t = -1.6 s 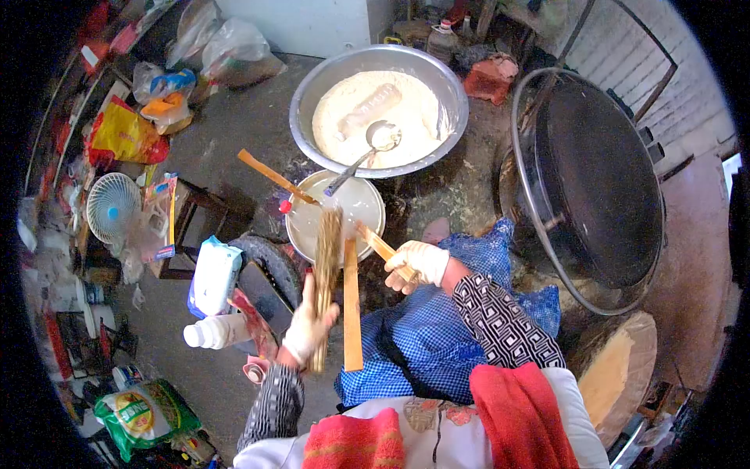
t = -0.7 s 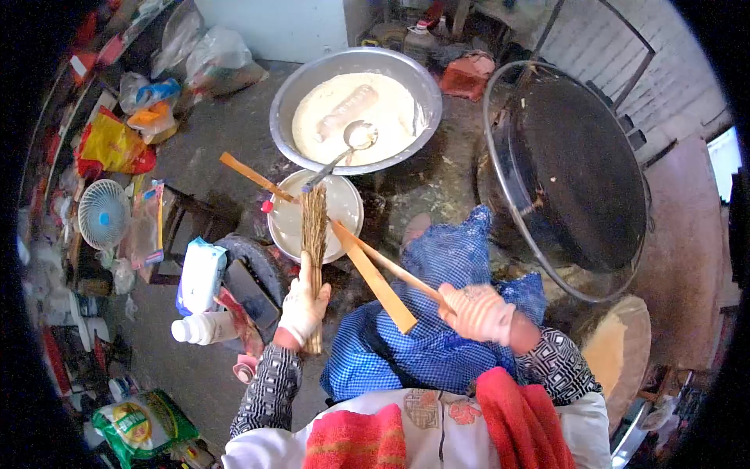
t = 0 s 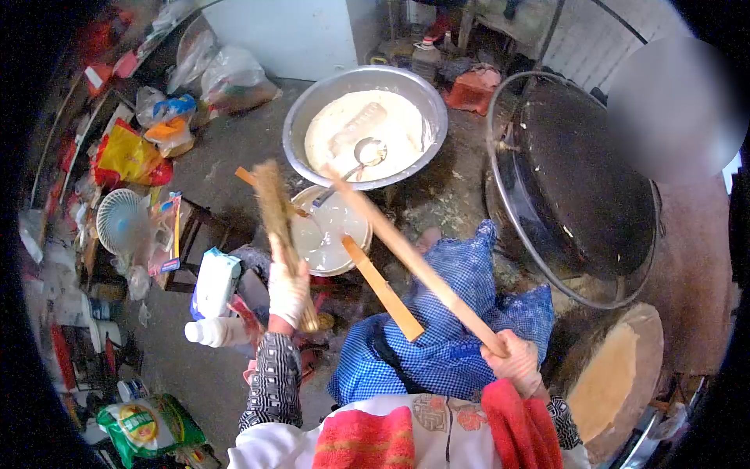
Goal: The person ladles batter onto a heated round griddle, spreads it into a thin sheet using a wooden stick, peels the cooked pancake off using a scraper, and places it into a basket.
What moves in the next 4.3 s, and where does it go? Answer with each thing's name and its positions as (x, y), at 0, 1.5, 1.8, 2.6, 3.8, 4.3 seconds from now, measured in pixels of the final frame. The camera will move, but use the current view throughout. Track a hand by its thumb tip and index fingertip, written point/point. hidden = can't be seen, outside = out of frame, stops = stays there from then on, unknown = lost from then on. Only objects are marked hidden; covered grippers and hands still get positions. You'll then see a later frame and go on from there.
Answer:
straw brush: (281, 234) (300, 217) stops
long wooden spreading stick: (416, 264) (602, 307) (597, 291) (610, 298) (639, 249) (640, 251)
metal ladle with blue handle: (354, 171) (395, 158) (387, 124) (433, 173) (596, 210) (585, 227)
left hand: (304, 263)/(272, 230) (380, 187)/(381, 186) (374, 154)/(371, 145) (416, 195)/(417, 210) (552, 243)/(572, 224) (547, 227)/(578, 226)
right hand: (486, 348)/(494, 343) (540, 375)/(543, 376) (542, 365)/(541, 370) (544, 373)/(546, 373) (597, 296)/(595, 304) (597, 296)/(597, 302)

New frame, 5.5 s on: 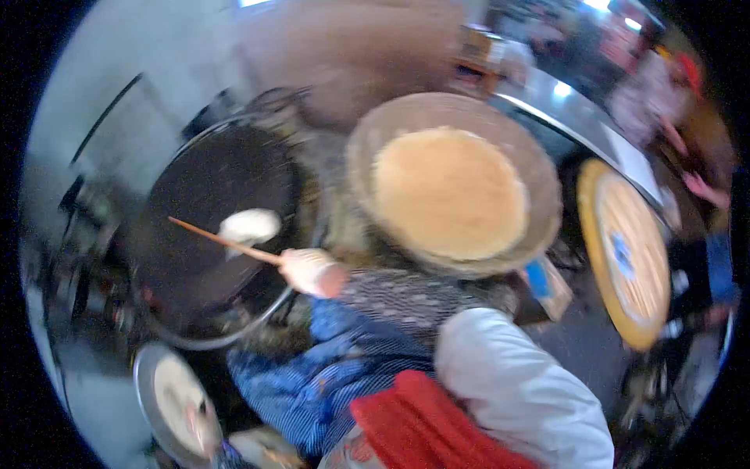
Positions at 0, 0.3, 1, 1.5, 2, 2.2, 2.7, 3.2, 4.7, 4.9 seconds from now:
long wooden spreading stick: (229, 242) (228, 240) (250, 221) (242, 250) (256, 212) (252, 215) (240, 232) (250, 213) (254, 217) (248, 221)
left hand: (205, 388)/(190, 385) (289, 323)/(267, 311) (297, 322)/(267, 308) (276, 326)/(262, 313) (264, 332)/(249, 323) (253, 339)/(241, 329) (244, 343)/(227, 336) (269, 336)/(252, 323) (268, 339)/(244, 330) (256, 343)/(239, 332)
right hand: (288, 273)/(292, 271) (290, 263)/(302, 255) (311, 240)/(314, 238) (313, 261)/(325, 252) (315, 228)/(326, 220) (315, 230)/(326, 223) (316, 241)/(326, 235) (317, 228)/(328, 228) (318, 231)/(330, 225) (312, 230)/(323, 224)

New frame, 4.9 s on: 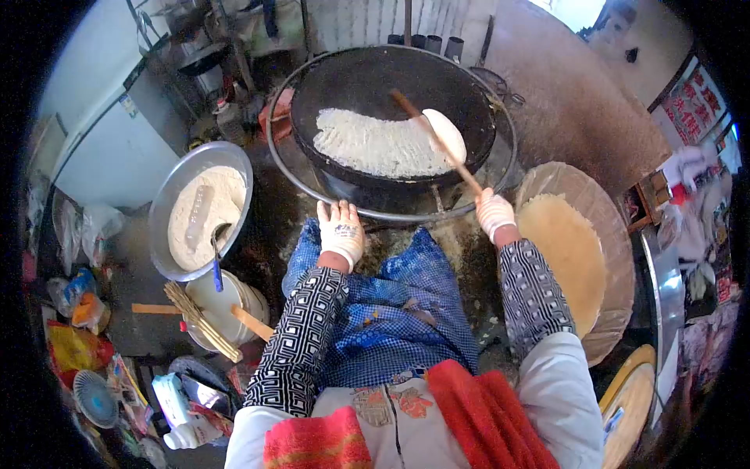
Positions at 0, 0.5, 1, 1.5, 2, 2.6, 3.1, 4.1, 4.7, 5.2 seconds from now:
long wooden spreading stick: (438, 142) (453, 139) (456, 145) (435, 155) (461, 141) (463, 147) (461, 148) (463, 147) (462, 145) (451, 154)
left hand: (356, 225)/(349, 204) (345, 218)/(335, 200) (410, 231)/(399, 212) (404, 246)/(394, 218) (376, 238)/(363, 215) (343, 222)/(329, 202) (391, 240)/(389, 218) (339, 213)/(331, 198) (375, 231)/(369, 215) (353, 226)/(346, 204)
right hand: (478, 195)/(486, 199) (482, 195)/(491, 198) (489, 203)/(498, 207) (479, 215)/(488, 215) (485, 198)/(493, 200) (489, 202)/(497, 205) (497, 203)/(505, 206) (494, 200)/(501, 202) (494, 200)/(503, 201) (491, 207)/(492, 210)

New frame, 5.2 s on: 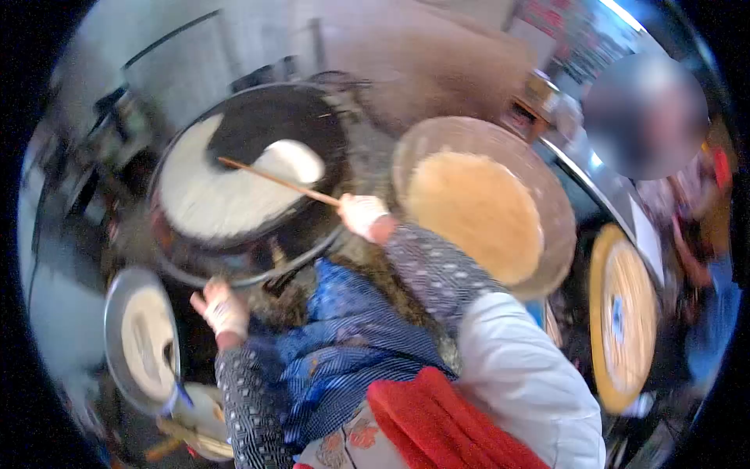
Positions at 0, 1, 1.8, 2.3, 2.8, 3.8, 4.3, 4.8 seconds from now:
long wooden spreading stick: (281, 182) (300, 167) (297, 180) (289, 174) (302, 168) (276, 186) (306, 170) (293, 188)
left hand: (237, 296)/(221, 280) (275, 300)/(255, 279) (287, 292)/(268, 272) (271, 297)/(250, 280) (251, 297)/(230, 285) (258, 293)/(248, 278) (242, 294)/(226, 284) (243, 298)/(223, 280)
right hand: (346, 208)/(351, 209) (353, 195)/(358, 196) (353, 209)/(356, 207) (348, 212)/(359, 210) (355, 198)/(365, 195) (340, 218)/(351, 215) (359, 202)/(369, 199) (363, 216)/(371, 212)

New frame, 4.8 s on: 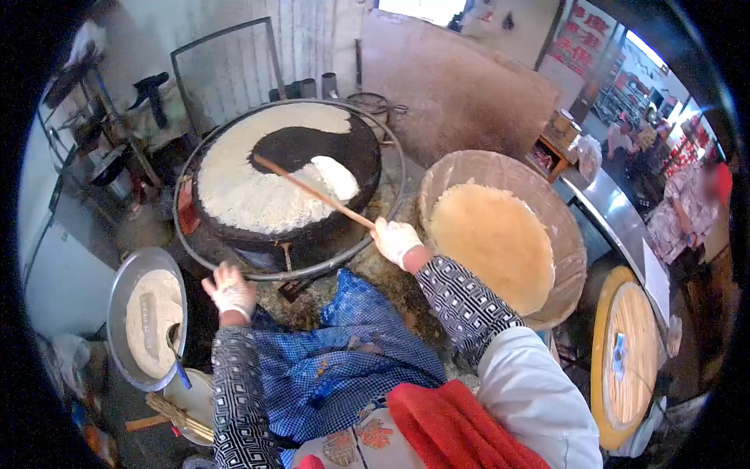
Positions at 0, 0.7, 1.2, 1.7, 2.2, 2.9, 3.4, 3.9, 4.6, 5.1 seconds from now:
long wooden spreading stick: (316, 192) (346, 190) (324, 195) (334, 182) (337, 170) (351, 189) (349, 182) (335, 191) (325, 198) (354, 224)
left hand: (250, 287)/(233, 266) (273, 293)/(255, 274) (257, 289)/(240, 272) (296, 294)/(279, 276) (273, 286)/(256, 272) (306, 303)/(290, 278) (293, 293)/(276, 273) (268, 286)/(251, 273) (295, 284)/(288, 268) (328, 291)/(313, 274)
right hand: (379, 229)/(387, 227) (388, 230)/(393, 230) (375, 229)/(378, 229) (374, 227)/(377, 227) (379, 212)/(388, 212) (387, 233)/(387, 234) (397, 221)/(400, 227) (387, 231)/(397, 229) (384, 237)/(394, 236) (416, 261)/(424, 264)

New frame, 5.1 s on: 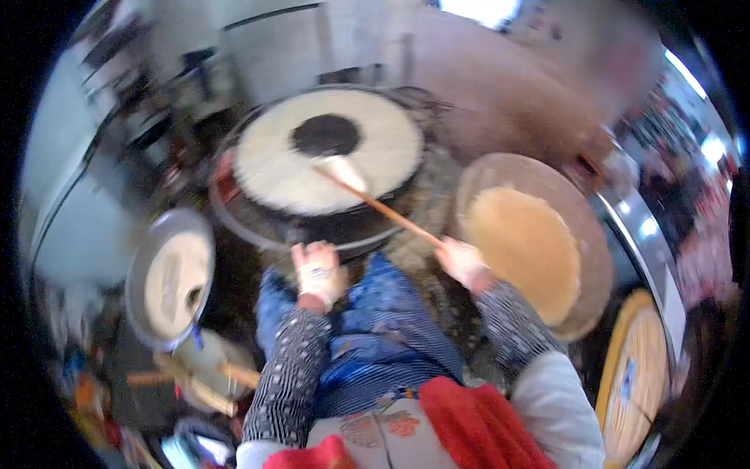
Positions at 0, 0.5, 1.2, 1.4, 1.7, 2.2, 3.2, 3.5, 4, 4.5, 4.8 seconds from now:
long wooden spreading stick: (379, 206) (372, 188) (361, 195) (355, 188) (365, 181) (389, 190) (385, 177) (383, 176) (375, 170) (371, 175) (371, 177)
left hand: (344, 271)/(330, 252) (312, 280)/(300, 256) (339, 286)/(322, 261) (328, 282)/(317, 262) (313, 277)/(305, 262) (301, 279)/(287, 258) (315, 276)/(296, 258) (300, 273)/(283, 255) (311, 274)/(298, 256) (311, 263)/(296, 244) (340, 287)/(322, 264)
right hand: (438, 251)/(446, 255) (410, 237)/(412, 237) (413, 237)/(422, 235) (407, 231)/(416, 231) (409, 223)/(417, 225) (422, 230)/(424, 225) (425, 217)/(432, 218) (422, 217)/(429, 218) (423, 208)/(432, 209) (425, 215)/(435, 215) (423, 221)/(431, 220)

